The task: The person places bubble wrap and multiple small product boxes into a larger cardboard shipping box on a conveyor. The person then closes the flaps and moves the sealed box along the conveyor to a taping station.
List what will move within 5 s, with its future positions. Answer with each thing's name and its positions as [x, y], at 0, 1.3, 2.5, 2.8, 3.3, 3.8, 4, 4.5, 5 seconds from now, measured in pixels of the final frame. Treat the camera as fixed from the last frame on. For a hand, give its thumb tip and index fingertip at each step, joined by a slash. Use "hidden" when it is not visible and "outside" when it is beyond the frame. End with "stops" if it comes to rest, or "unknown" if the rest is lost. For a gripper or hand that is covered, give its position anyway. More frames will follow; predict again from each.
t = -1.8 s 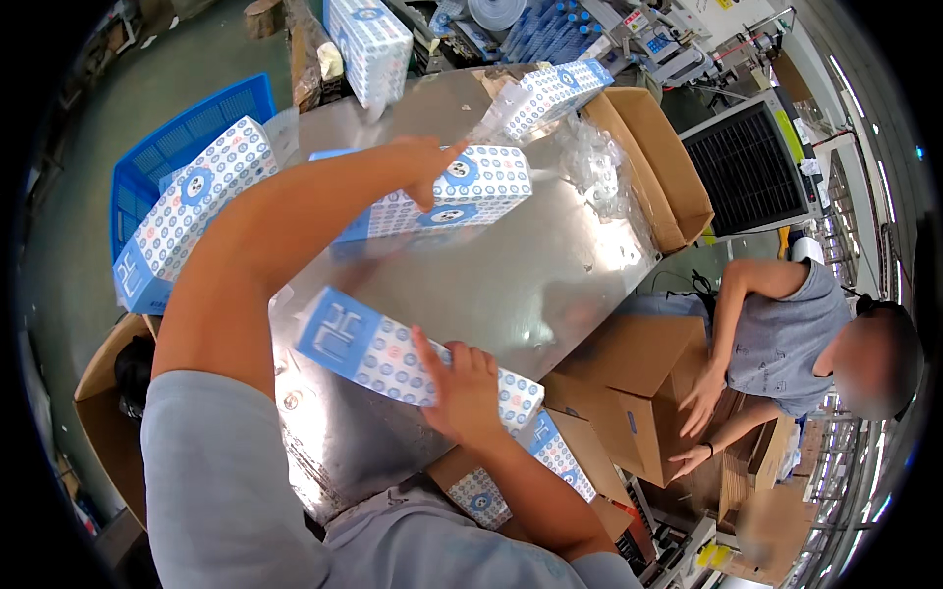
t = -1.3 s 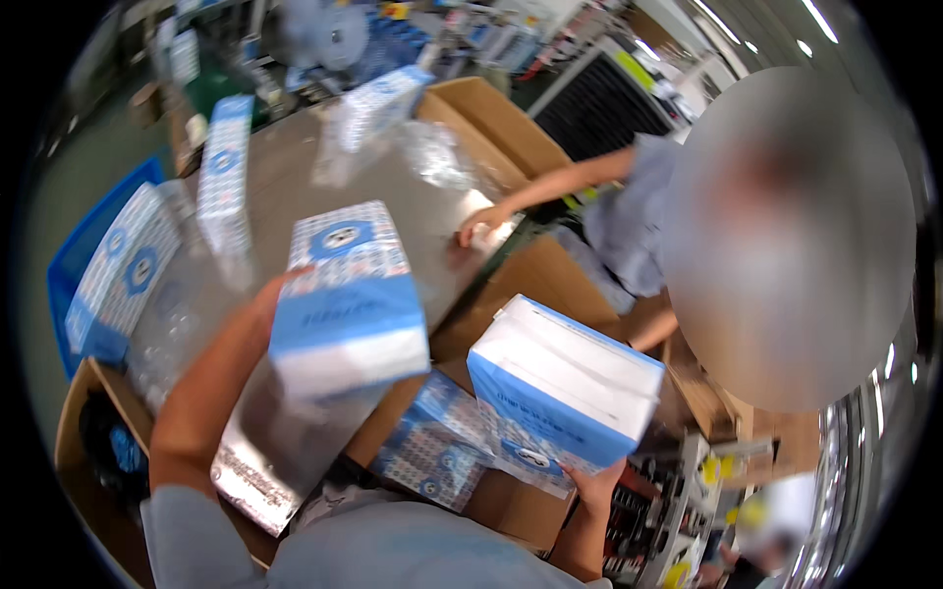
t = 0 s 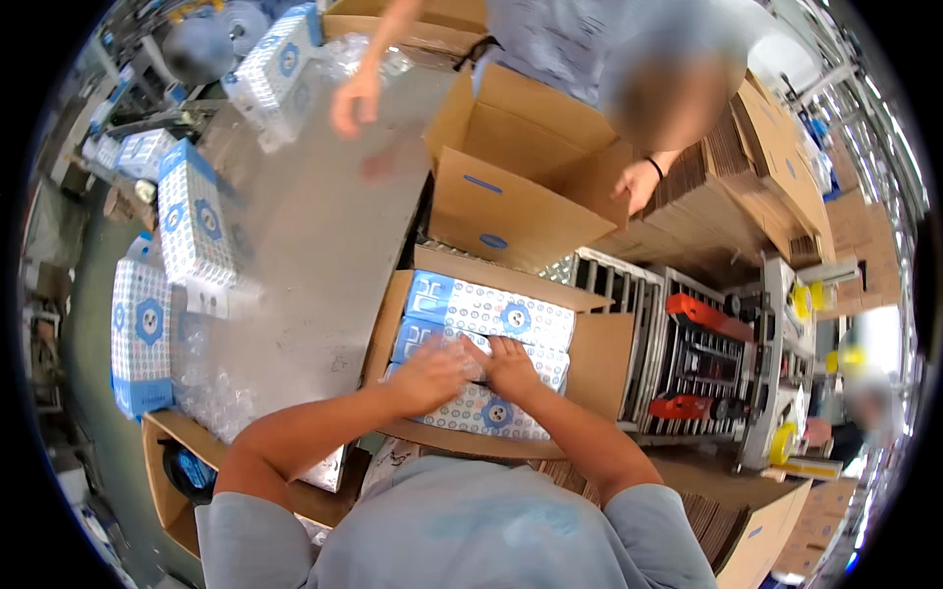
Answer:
blue and white tissue pack: [480, 358] [641, 314] hidden hidden hidden hidden hidden hidden hidden
brown cardboard shipping box: [494, 361] [660, 327] [729, 342] [740, 373] [740, 373] hidden hidden hidden hidden
brown cardboard shipping box: [763, 533] [763, 533] [763, 533] [763, 533] [733, 582] [819, 445] [695, 350] [559, 342] [550, 346]
left hand: [450, 400]/[471, 370] [596, 336]/[589, 289] [656, 328]/[644, 334] [533, 382]/[519, 389] [404, 347]/[402, 347] [559, 366]/[572, 292] [487, 327]/[475, 293] [465, 295]/[430, 298] [449, 374]/[412, 351]
right hand: [491, 374]/[469, 342] [652, 302]/[652, 299] [677, 364]/[697, 361] [615, 357]/[636, 347] [737, 543]/[748, 533] unknown

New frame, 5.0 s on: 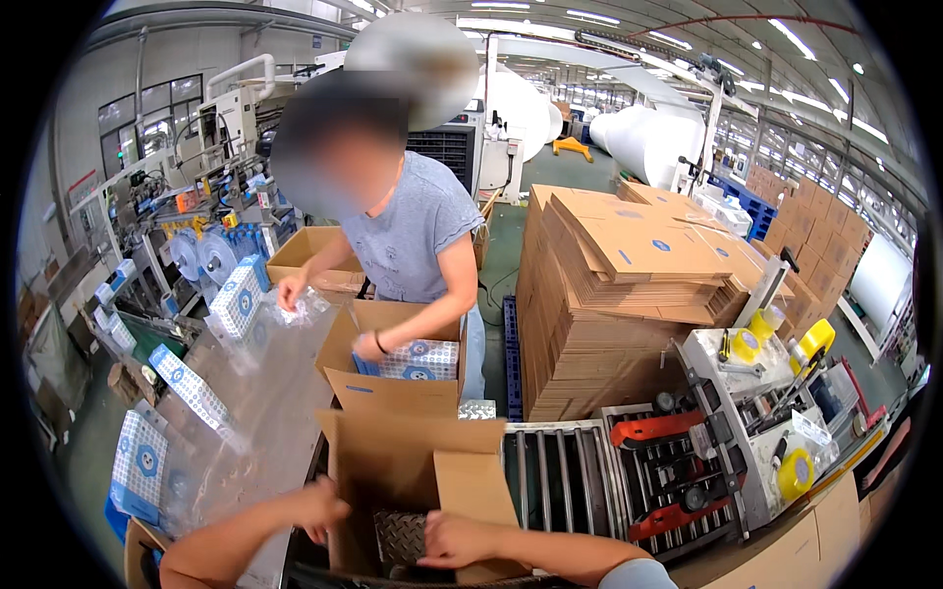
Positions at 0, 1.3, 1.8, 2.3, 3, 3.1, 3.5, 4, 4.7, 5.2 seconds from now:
brown cardboard shipping box: [417, 493] [434, 508] [418, 505] [456, 500] [441, 507] [432, 513] [454, 523] [374, 520] [385, 496] [385, 496]
blue and white tissue pack: [192, 390] [192, 390] [192, 390] [192, 390] [192, 390] [192, 390] [192, 390] [192, 390] [220, 402] [232, 422]
blue and white tissue pack: hidden hidden hidden hidden hidden hidden [117, 348] [117, 348] [117, 348] [144, 380]
left hand: [337, 516]/[316, 503] [295, 501]/[294, 466] [278, 485]/[279, 454] [303, 480]/[310, 475] [314, 479]/[315, 474] [316, 491]/[313, 483] [381, 544]/[377, 549] [356, 584]/[356, 562] [224, 421]/[224, 383] [186, 379]/[190, 360]
right hand: [429, 564]/[452, 555] [451, 517]/[461, 522] [449, 540]/[453, 549] [552, 533]/[550, 525] [496, 522]/[505, 489] [517, 533]/[523, 495] [555, 520]/[554, 483] [488, 523]/[495, 502] [330, 476]/[331, 461] [252, 447]/[229, 403]

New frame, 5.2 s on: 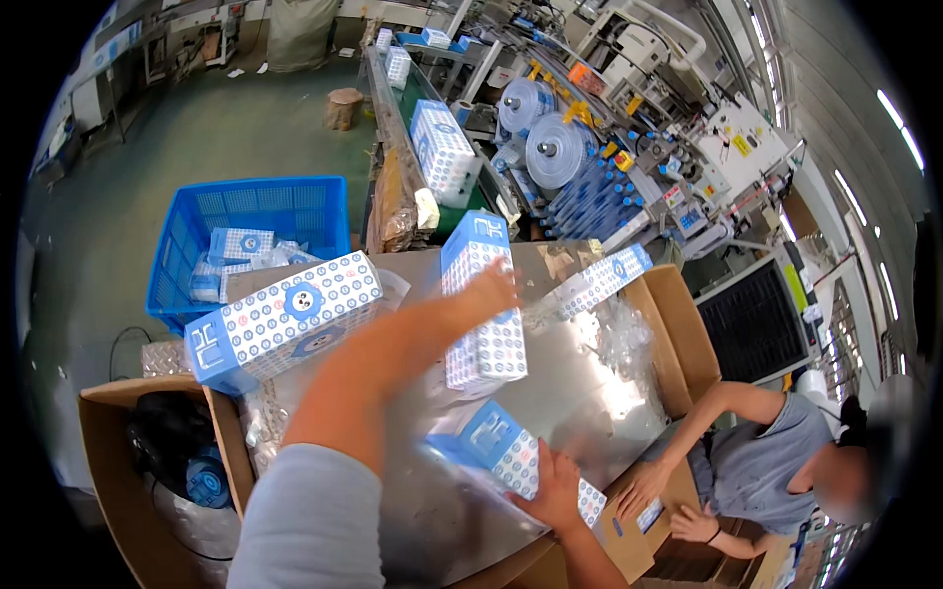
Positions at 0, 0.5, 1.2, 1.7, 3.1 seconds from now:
blue and white tissue pack: [528, 464] [535, 499] outside outside outside
blue and white tissue pack: [482, 302] [518, 378] outside outside outside
blue and white tissue pack: [443, 152] [443, 152] [443, 152] [443, 152] [530, 513]
blue and white tissue pack: [398, 66] [398, 66] [398, 66] [398, 66] [473, 346]
left hand: [496, 312]/[523, 302] [484, 377]/[493, 331] outside [509, 505]/[517, 497] [499, 355]/[504, 314]
right hand: [510, 494]/[545, 444] [528, 521]/[564, 480] outside [461, 587]/[484, 567] [528, 547]/[572, 499]

